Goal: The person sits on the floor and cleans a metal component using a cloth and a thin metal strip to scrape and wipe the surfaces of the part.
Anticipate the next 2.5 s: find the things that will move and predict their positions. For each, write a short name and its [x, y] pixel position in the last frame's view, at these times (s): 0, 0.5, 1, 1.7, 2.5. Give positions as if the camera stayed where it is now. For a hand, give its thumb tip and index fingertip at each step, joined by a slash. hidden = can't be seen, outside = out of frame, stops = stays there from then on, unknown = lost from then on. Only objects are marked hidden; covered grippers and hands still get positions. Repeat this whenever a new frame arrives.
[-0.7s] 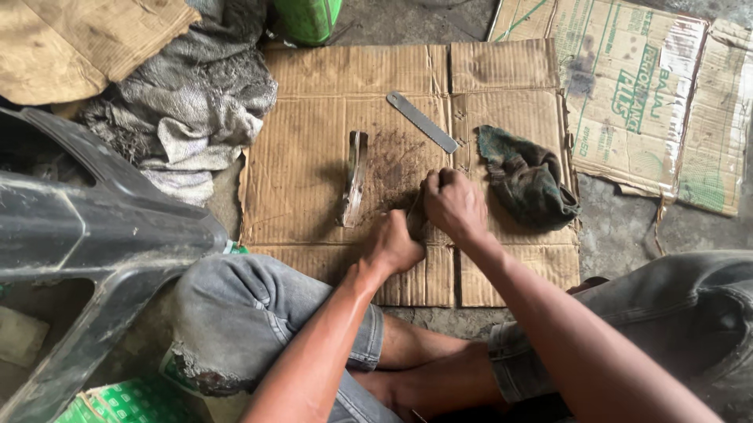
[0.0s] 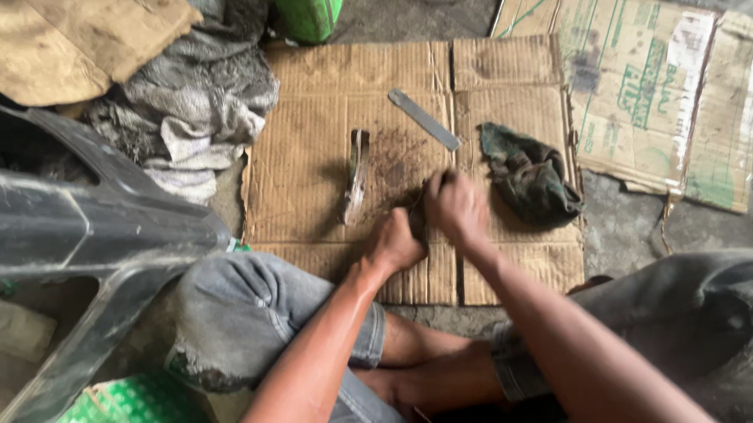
small piece of sandpaper: [447, 176] [448, 179] [428, 191] stops
left hand: [415, 239]/[417, 236] [419, 231]/[424, 220] [421, 234]/[421, 225] [416, 231]/[419, 218] [423, 228]/[424, 227]
right hand: [439, 173]/[437, 195] [440, 176]/[440, 189] [436, 196]/[438, 212] [436, 188]/[440, 204] [430, 190]/[433, 207]

